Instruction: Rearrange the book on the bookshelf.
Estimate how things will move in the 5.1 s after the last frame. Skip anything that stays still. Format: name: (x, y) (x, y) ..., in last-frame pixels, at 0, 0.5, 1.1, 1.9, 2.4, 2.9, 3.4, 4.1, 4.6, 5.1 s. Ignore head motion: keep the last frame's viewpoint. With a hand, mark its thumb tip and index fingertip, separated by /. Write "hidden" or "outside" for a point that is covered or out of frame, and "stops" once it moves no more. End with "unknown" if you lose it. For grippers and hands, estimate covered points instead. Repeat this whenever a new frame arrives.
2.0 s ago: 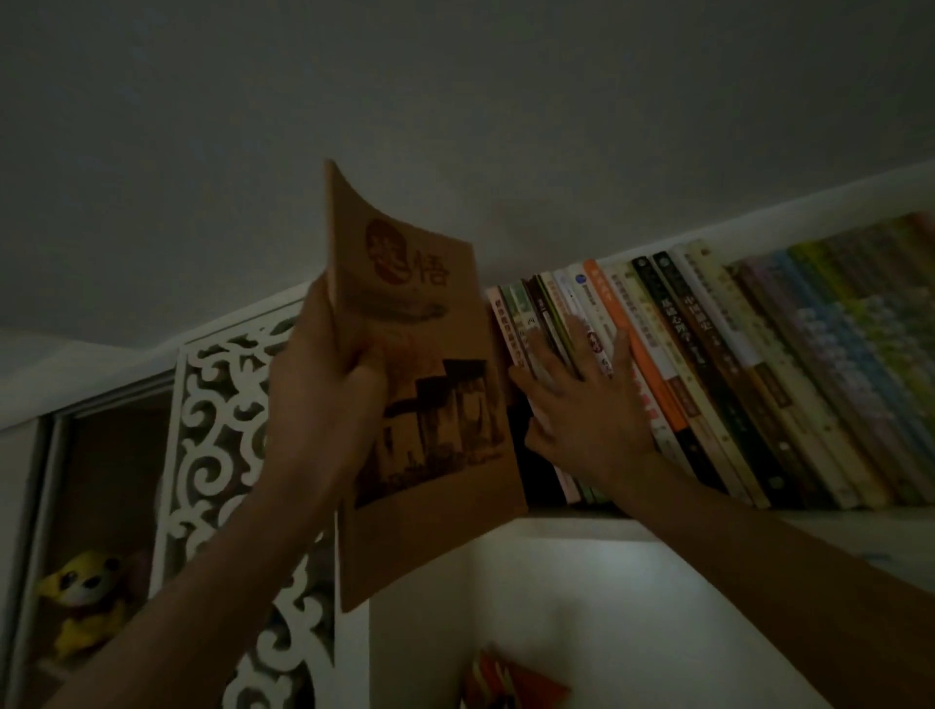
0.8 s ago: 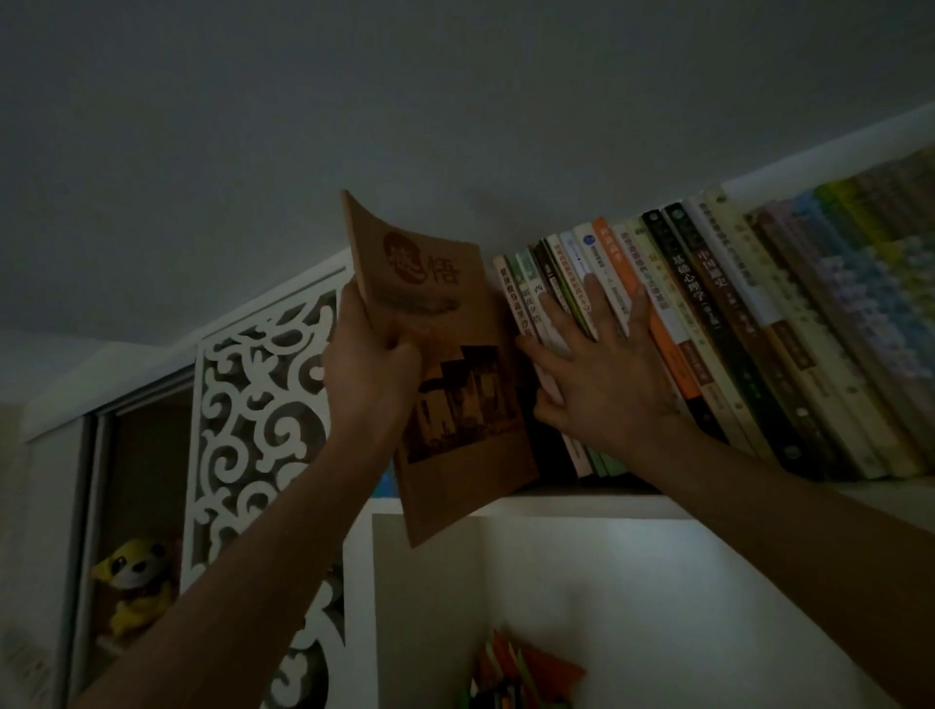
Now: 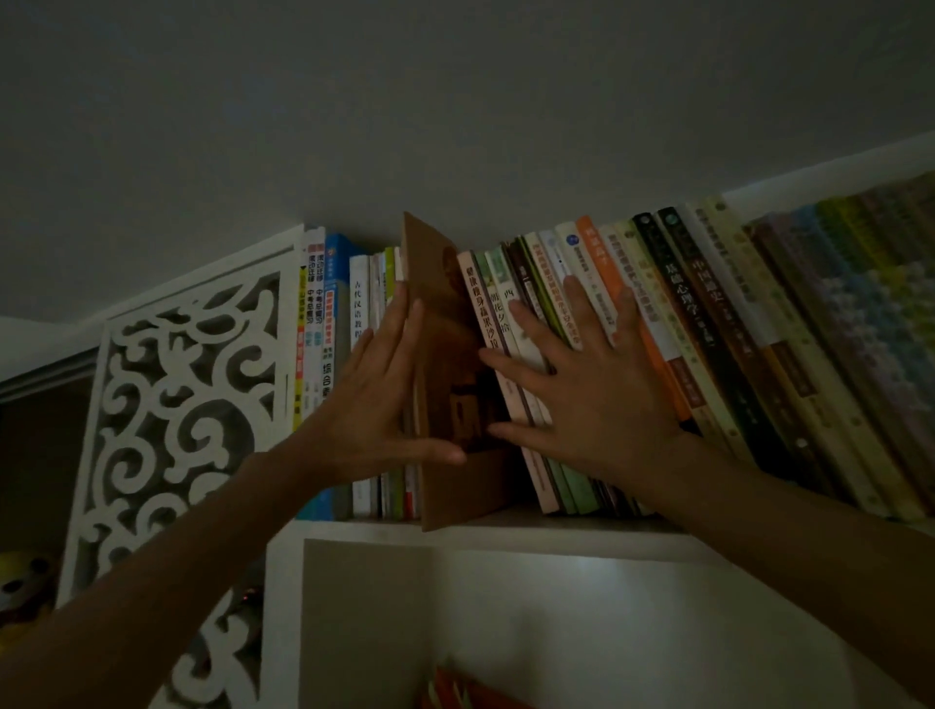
thin brown paperback: (446, 373) (455, 372) (468, 374) (451, 380) stops
bunch of pastel and orange books: (567, 368) (562, 371) (581, 367) (542, 377) (534, 380) (530, 377) (509, 379) (521, 382) stops
bunch of black and cream books: (752, 358) (752, 358) (752, 358) (752, 358) (752, 358) (752, 358) (752, 358) (682, 354) (685, 361) (647, 365)
left hand: (472, 451)/(416, 291) (481, 384)/(440, 294) (493, 397)/(452, 305) (450, 397)/(433, 334) (496, 458)/(437, 342) (489, 484)/(433, 349) (529, 442)/(482, 337) (616, 464)/(554, 326) (635, 427)/(593, 322) (669, 428)/(602, 303)
right hand: (490, 414)/(496, 340) (493, 409)/(495, 335) (515, 401)/(510, 326) (484, 403)/(491, 354) (497, 429)/(512, 370) (536, 490)/(524, 372) (558, 450)/(532, 357) (594, 445)/(572, 349) (674, 476)/(743, 317) (670, 422)/(692, 332)

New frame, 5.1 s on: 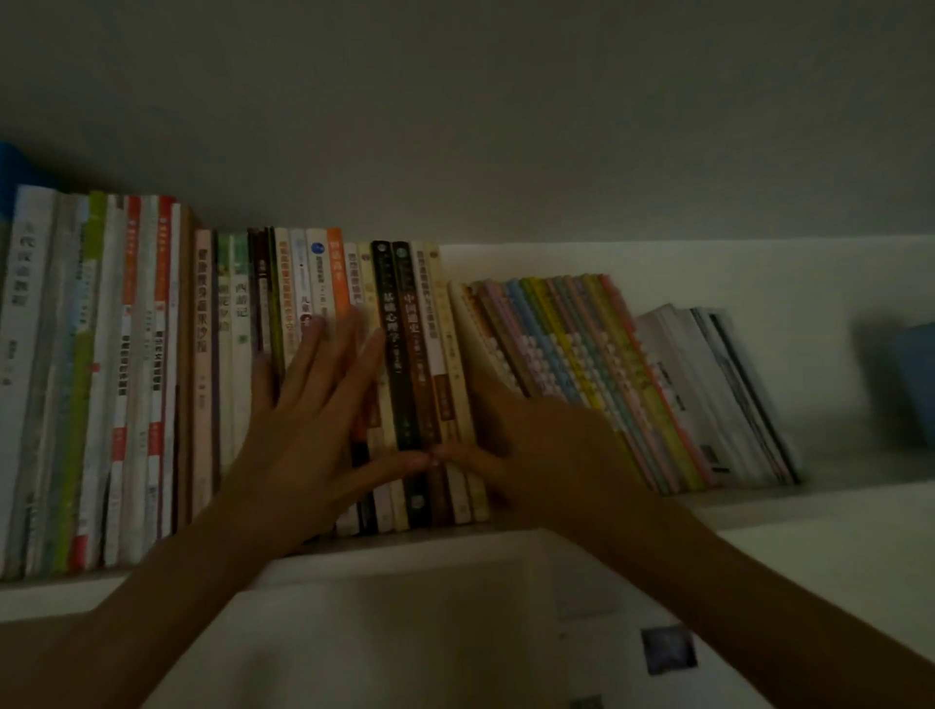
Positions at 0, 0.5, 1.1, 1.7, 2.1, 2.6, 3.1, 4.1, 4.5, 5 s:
bunch of thin colorful books: (584, 377) (584, 377) (546, 390) (541, 389) (528, 396) (542, 392) (542, 392) (553, 388) (546, 390) (540, 390)
bunch of gray magazines: (719, 398) (721, 392) (644, 389) (657, 402) (656, 395) (680, 404) (670, 402) (671, 400) (653, 400) (662, 402)
left hand: (429, 444)/(383, 318) (605, 450)/(529, 315) (554, 434)/(491, 282) (511, 439)/(471, 339) (481, 448)/(462, 378) (496, 414)/(486, 373) (555, 412)/(534, 377) (527, 464)/(479, 346) (516, 455)/(430, 323) (540, 447)/(521, 367)
right hand: (430, 438)/(456, 357) (660, 381)/(708, 353) (598, 341)/(647, 311) (569, 406)/(553, 340) (553, 409)/(569, 357) (671, 290)/(707, 249) (661, 311)/(708, 261) (624, 411)/(671, 307) (597, 400)/(652, 298) (577, 412)/(560, 339)

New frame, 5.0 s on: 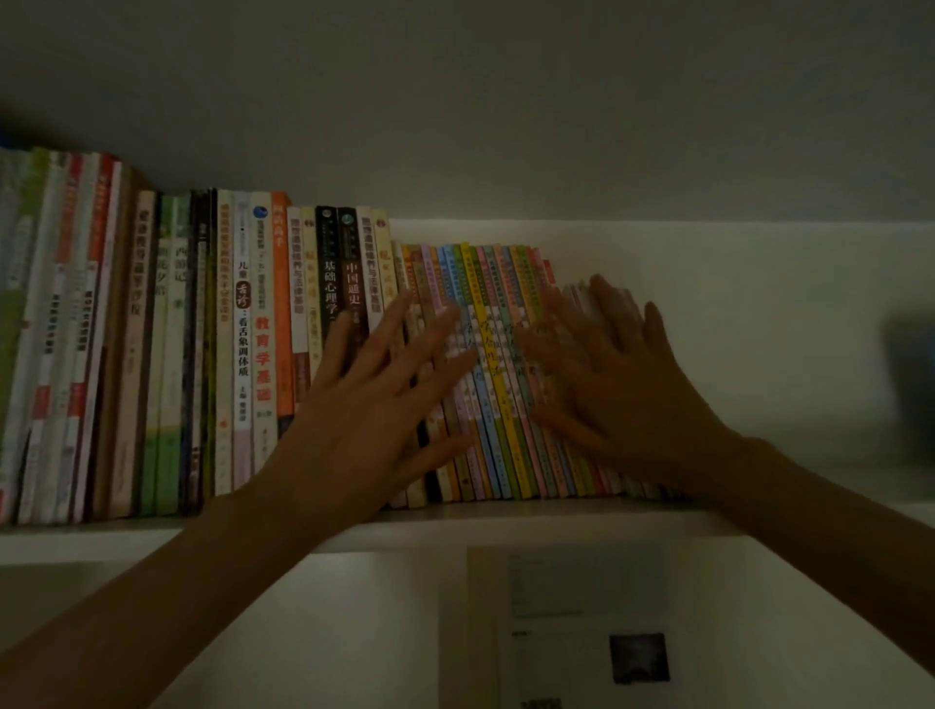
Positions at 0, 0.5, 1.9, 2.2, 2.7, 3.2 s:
left hand: (474, 433)/(469, 346) (455, 437)/(455, 369) (267, 466)/(269, 344) (218, 467)/(188, 312) (143, 427)/(115, 291) (11, 464)/outside
right hand: (525, 398)/(519, 319) (502, 429)/(489, 354) (360, 469)/(385, 375) (251, 483)/(237, 302) (169, 389)/(203, 217) (12, 185)/(87, 141)

